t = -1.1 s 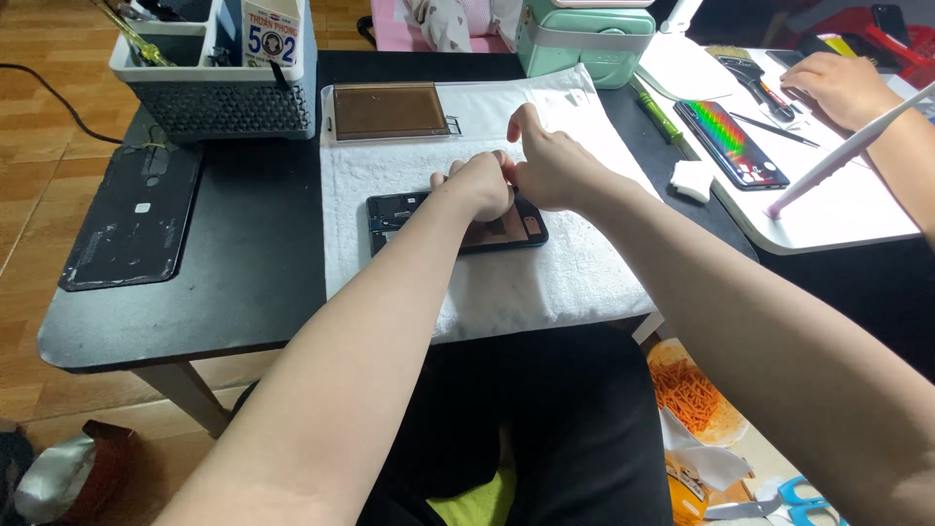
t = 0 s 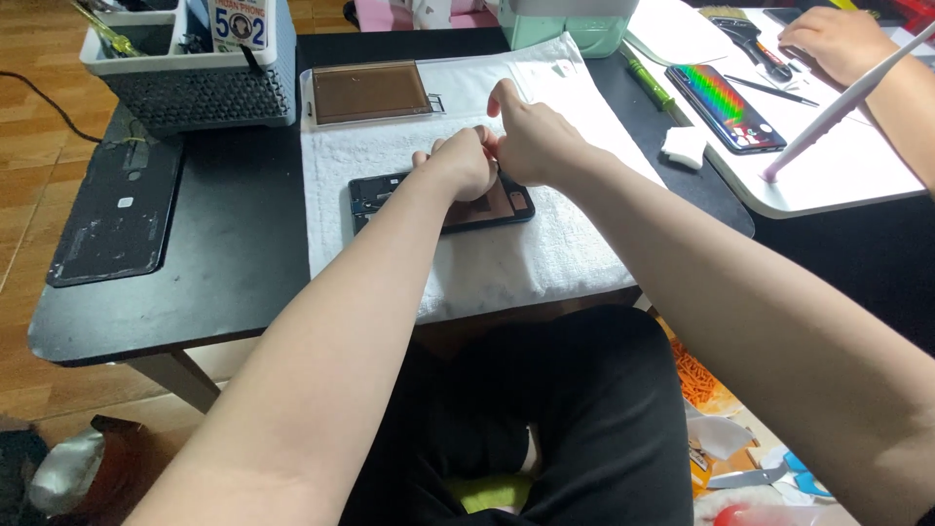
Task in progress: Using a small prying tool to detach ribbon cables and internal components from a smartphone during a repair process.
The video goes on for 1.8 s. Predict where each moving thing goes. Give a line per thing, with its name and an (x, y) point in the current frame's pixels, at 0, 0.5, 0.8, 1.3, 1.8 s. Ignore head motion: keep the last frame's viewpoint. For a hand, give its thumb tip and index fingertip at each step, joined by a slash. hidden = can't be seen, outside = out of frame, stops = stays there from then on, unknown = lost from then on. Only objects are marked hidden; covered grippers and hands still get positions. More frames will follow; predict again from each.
small thin metal prying tool: hidden (586, 123) (562, 166) (547, 178) (544, 179)
left hand: (484, 159)/(507, 164) (494, 159)/(503, 168) (501, 155)/(499, 154) (496, 154)/(490, 164) (412, 93)/(418, 89)
right hand: (502, 143)/(498, 115) (600, 117)/(637, 63) (570, 165)/(593, 109) (555, 177)/(561, 132) (555, 177)/(550, 146)

